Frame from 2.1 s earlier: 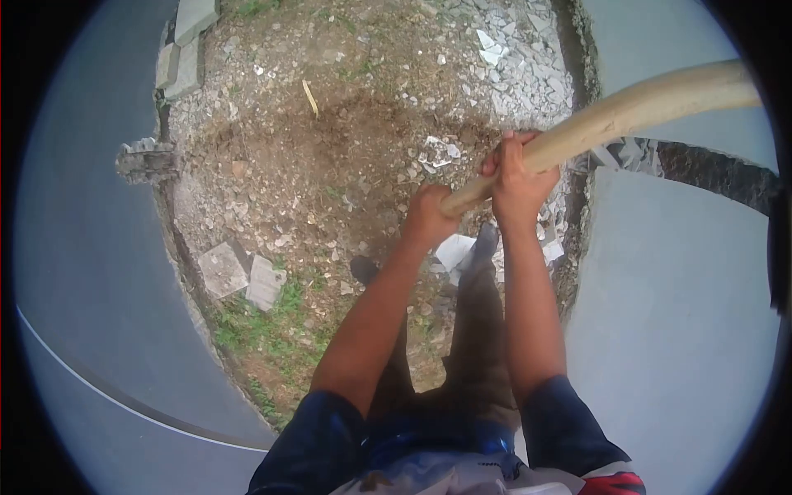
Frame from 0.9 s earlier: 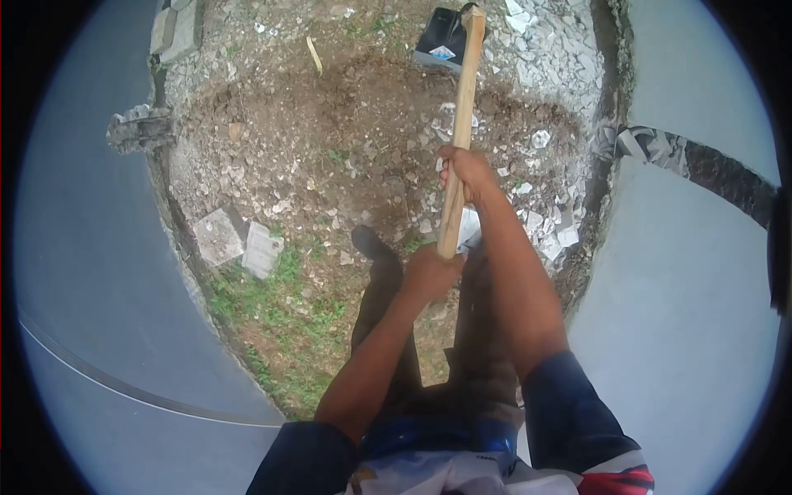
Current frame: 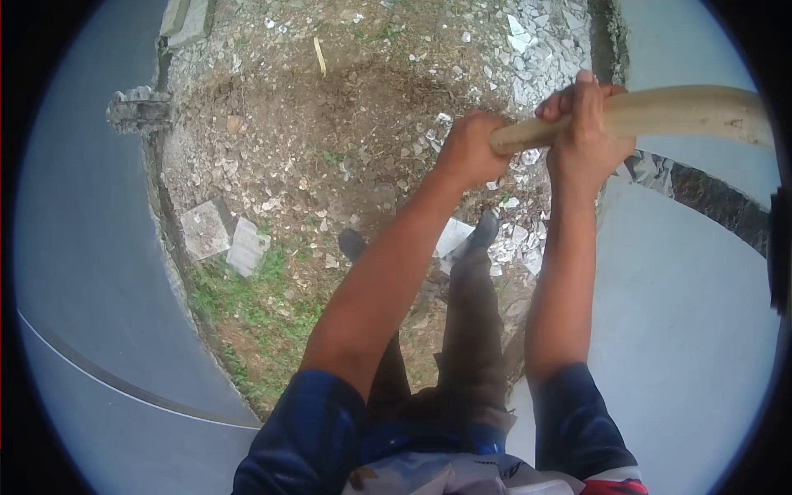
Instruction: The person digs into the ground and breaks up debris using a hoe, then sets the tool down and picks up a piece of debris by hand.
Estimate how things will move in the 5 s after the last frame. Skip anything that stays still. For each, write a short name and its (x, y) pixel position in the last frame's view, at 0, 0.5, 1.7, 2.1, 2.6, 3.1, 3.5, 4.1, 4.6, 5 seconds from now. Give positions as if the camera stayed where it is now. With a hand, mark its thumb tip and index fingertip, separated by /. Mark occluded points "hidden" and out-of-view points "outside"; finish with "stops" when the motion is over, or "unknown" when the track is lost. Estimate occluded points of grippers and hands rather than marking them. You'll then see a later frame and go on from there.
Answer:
wooden-handled hoe with black blade: (650, 111) (471, 105) (462, 144) (470, 133) (552, 168) (388, 144) (382, 142) (611, 138) (373, 123) (401, 175)
left hand: (499, 156)/(493, 150) (486, 239)/(468, 252) (450, 285)/(437, 284) (472, 290)/(459, 298) (457, 346)/(453, 340) (370, 276)/(365, 264) (404, 325)/(395, 329) (403, 178)/(400, 170) (366, 261)/(354, 262) (403, 359)/(395, 352)
right hand: (566, 78)/(573, 101) (447, 131)/(453, 139) (440, 181)/(445, 177) (452, 158)/(458, 156) (477, 257)/(488, 249) (366, 173)/(372, 175) (363, 178)/(371, 179) (444, 84)/(473, 105) (346, 178)/(352, 181) (377, 199)/(381, 200)

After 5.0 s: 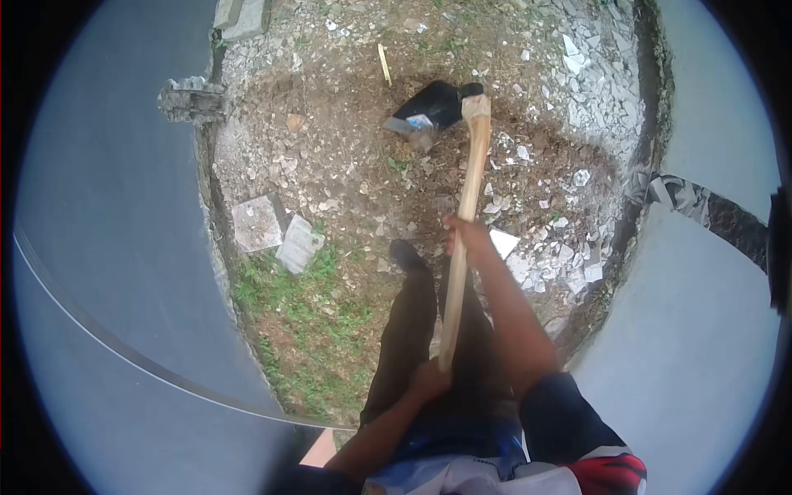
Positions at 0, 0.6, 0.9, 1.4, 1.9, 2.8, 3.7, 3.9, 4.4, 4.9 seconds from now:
wooden-handled hoe with black blade: (471, 192) (690, 160) (446, 163) (458, 200) (663, 222) (490, 225) (438, 106) (435, 177) (555, 116) (388, 157)
left hand: (455, 366)/(447, 359) (520, 155)/(518, 145) (410, 283)/(399, 281) (418, 362)/(410, 359) (490, 221)/(490, 213) (430, 380)/(423, 375) (415, 257)/(398, 260) (408, 342)/(397, 337) (403, 249)/(400, 236) (369, 332)/(363, 327)
right hand: (449, 214)/(452, 215) (620, 111)/(633, 123) (411, 219)/(413, 221) (426, 243)/(432, 241) (595, 173)/(604, 185) (451, 264)/(460, 264) (419, 127)/(422, 131) (410, 215)/(418, 213) (441, 134)/(460, 136) (355, 223)/(362, 223)

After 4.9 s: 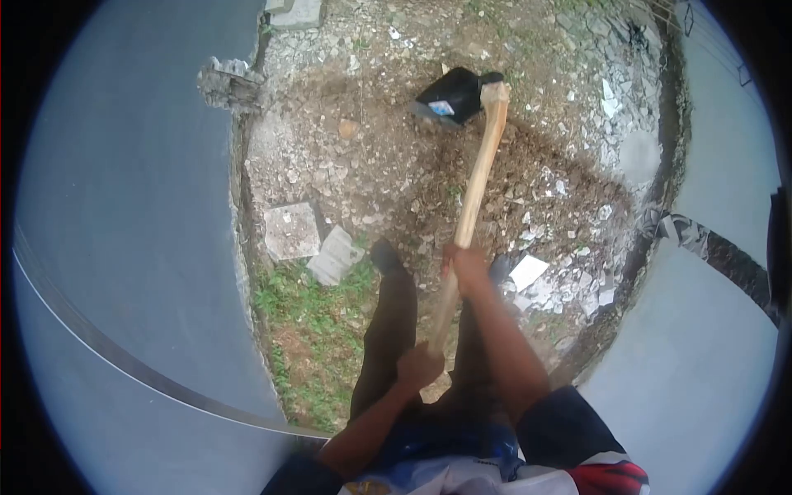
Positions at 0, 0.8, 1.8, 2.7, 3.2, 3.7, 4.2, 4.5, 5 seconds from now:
wooden-handled hoe with black blade: (476, 188) (412, 147) (450, 16) (559, 111) (467, 138) (458, 237) (593, 158) (549, 203) (627, 230)
left hand: (442, 353)/(431, 348) (403, 267)/(394, 266) (413, 159)/(400, 160) (470, 295)/(460, 288) (468, 266)/(453, 273) (455, 387)/(441, 388) (524, 293)/(508, 292) (511, 344)/(494, 345) (554, 361)/(540, 359)
right hand: (442, 249)/(448, 249) (392, 178)/(396, 177) (389, 49)/(415, 37) (449, 188)/(483, 161) (451, 160)/(456, 159) (441, 276)/(454, 260) (562, 189)/(572, 187) (525, 238)/(529, 232) (603, 272)/(609, 265)

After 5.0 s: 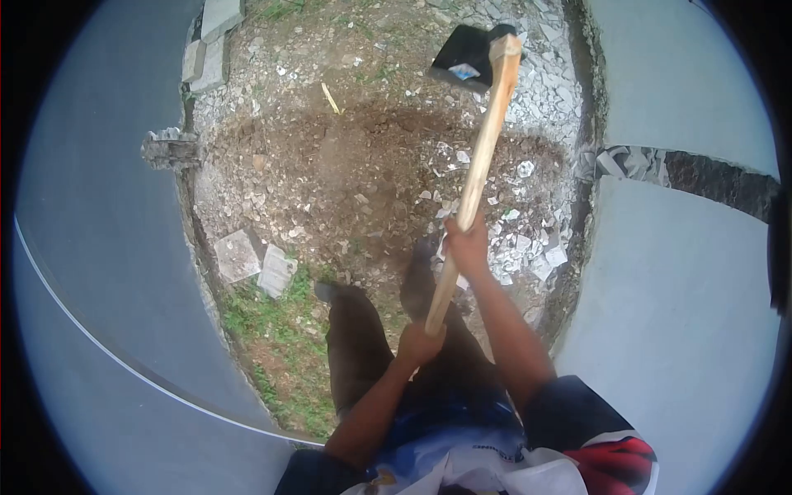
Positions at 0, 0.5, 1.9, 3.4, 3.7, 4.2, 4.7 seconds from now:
wooden-handled hoe with black blade: (480, 167) (484, 200) (588, 209) (538, 238) (480, 324) (594, 232) (578, 283)
left hand: (444, 326)/(431, 326) (452, 316)/(441, 312) (588, 304)/(578, 308) (542, 329)/(534, 332) (508, 412)/(503, 417) (572, 339)/(563, 340) (557, 370)/(547, 366)
right hand: (447, 217)/(459, 209) (462, 225)/(464, 226) (578, 227)/(586, 213) (526, 266)/(544, 237) (477, 354)/(481, 340) (577, 270)/(586, 254) (561, 302)/(569, 293)

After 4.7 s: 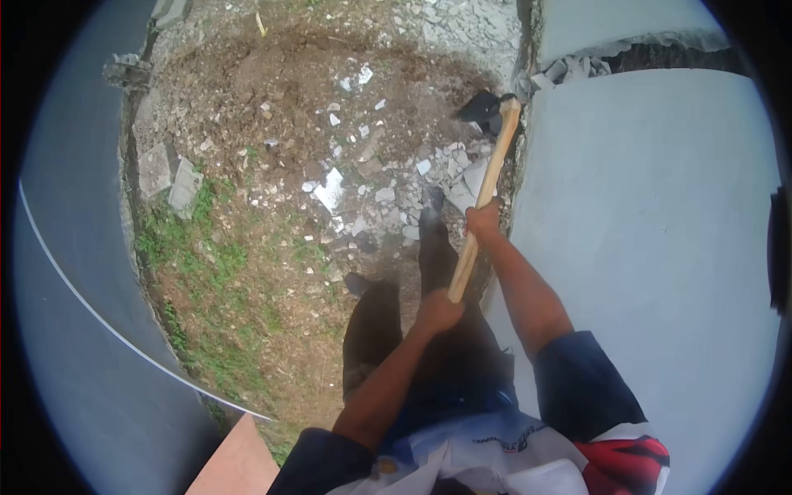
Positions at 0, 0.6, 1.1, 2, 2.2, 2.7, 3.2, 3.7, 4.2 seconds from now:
wooden-handled hoe with black blade: (490, 179) (412, 276) (425, 403) (287, 360) (241, 319) (180, 268) (160, 222) (102, 169) (110, 104)
left hand: (462, 303)/(450, 299) (373, 394)/(365, 387) (313, 411)/(307, 407) (197, 404)/(195, 403) (161, 375)/(158, 372) (111, 337)/(109, 335) (87, 276)/(85, 270) (74, 240)/(72, 236) (84, 232)/(83, 230)
right hand: (470, 209)/(483, 203) (388, 295)/(392, 296) (572, 380)/(557, 379) (382, 263)/(384, 272) (341, 220)/(343, 231) (287, 167)/(286, 178) (284, 145)/(285, 153) (182, 54)/(188, 61) (169, 6)/(172, 8)

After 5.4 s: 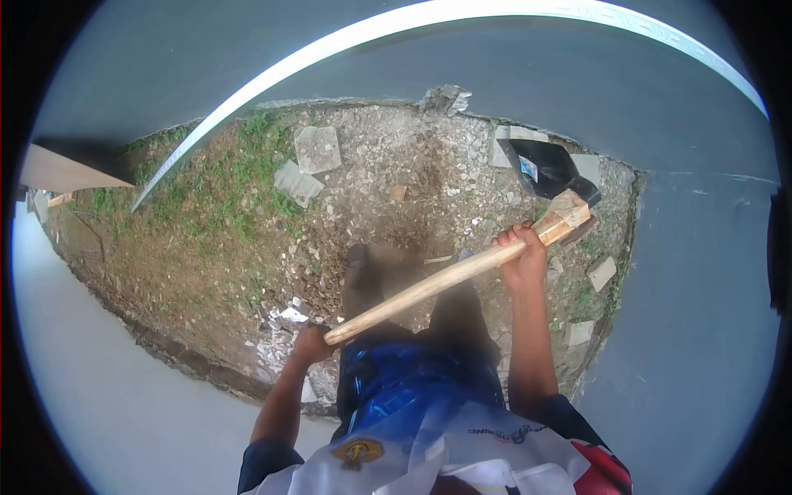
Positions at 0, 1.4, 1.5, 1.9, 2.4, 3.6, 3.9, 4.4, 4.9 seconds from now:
wooden-handled hoe with black blade: (468, 269) (473, 185) (450, 173) (436, 203) (476, 194) (438, 178) (439, 178) (460, 220) (441, 170)
left hand: (342, 343)/(332, 337) (436, 284)/(431, 282) (436, 272)/(432, 271) (430, 307)/(424, 314) (436, 290)/(428, 291) (431, 266)/(426, 269) (431, 268)/(423, 276) (437, 332)/(428, 334) (442, 263)/(437, 269)
right hand: (518, 229)/(525, 227) (443, 202)/(449, 201) (436, 187)/(442, 185) (426, 222)/(431, 221) (438, 217)/(445, 215) (429, 185)/(432, 186) (430, 189)/(432, 190) (428, 252)/(435, 250) (432, 185)/(436, 185)

